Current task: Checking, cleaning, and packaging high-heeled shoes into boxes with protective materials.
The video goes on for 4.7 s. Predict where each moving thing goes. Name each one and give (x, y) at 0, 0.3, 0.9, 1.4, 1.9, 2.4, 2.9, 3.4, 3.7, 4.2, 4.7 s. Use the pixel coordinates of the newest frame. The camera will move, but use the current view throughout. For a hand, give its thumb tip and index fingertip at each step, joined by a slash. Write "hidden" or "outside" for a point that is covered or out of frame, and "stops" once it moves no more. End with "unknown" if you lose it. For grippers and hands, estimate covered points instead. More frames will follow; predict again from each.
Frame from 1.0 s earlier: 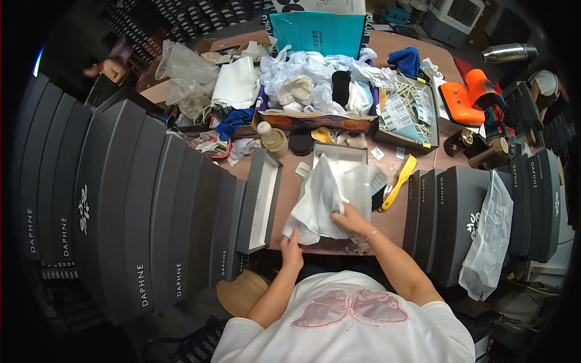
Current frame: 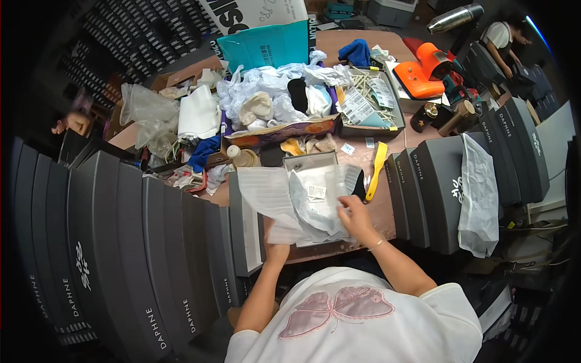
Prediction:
shoe in translucent white bag: (478, 195) (478, 195) (475, 196) (423, 192) (311, 226) (234, 226) (318, 210) (312, 192) hidden hidden hidden
white tissue paper liner: (269, 200) (324, 192) (316, 196) (325, 199) (325, 199) (325, 199) (370, 195) (359, 188) (321, 196) (315, 200) hidden
gray shoebox base: (316, 198) (316, 198) (316, 198) (316, 198) (316, 198) (316, 198) (316, 198) (316, 198) (316, 198) (316, 198) (311, 213)
gray shoebox lid with white logo: (247, 225) (247, 225) (247, 225) (247, 225) (247, 225) (247, 225) (247, 225) (247, 225) (247, 225) (248, 223) (308, 208)
left hand: (289, 230)/(292, 226) (325, 228)/(320, 222) (323, 216)/(311, 205) (394, 188)/(414, 214) (300, 246)/(329, 237) (281, 260)/(269, 243) (278, 193)/(295, 177) (329, 204)/(318, 195) (307, 207)/(302, 195) (313, 242)/(309, 229) (288, 222)/(290, 218)
right hand: (340, 209)/(341, 195) (342, 211)/(342, 210) (484, 245)/(491, 223) (478, 180)/(482, 176) (313, 258)/(299, 253) (323, 266)/(321, 241) (381, 213)/(377, 212) (368, 224)/(367, 213) (333, 227)/(327, 210) (244, 217)/(250, 213) (331, 198)/(336, 189)

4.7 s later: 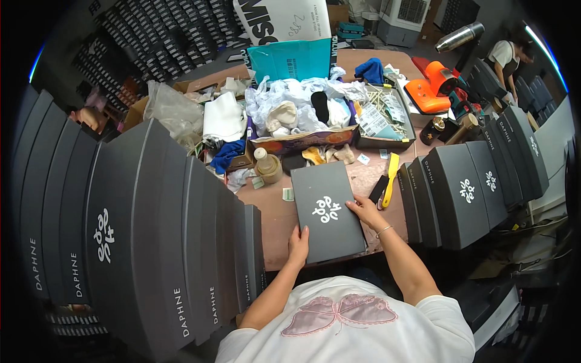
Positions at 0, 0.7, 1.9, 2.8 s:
gray shoebox base: (328, 218) (383, 187) (559, 177) hidden
gray shoebox lid with white logo: (327, 211) (393, 179) (568, 167) hidden
closed gray Daphne shoebox: (136, 236) (136, 236) (136, 236) (339, 233)
left hand: (305, 226)/(306, 224) (343, 217)/(351, 207) (99, 345)/(78, 336) (325, 289)/(315, 257)
right hand: (347, 204)/(350, 196) (402, 224)/(411, 188) (341, 300)/(327, 280) (387, 225)/(358, 227)

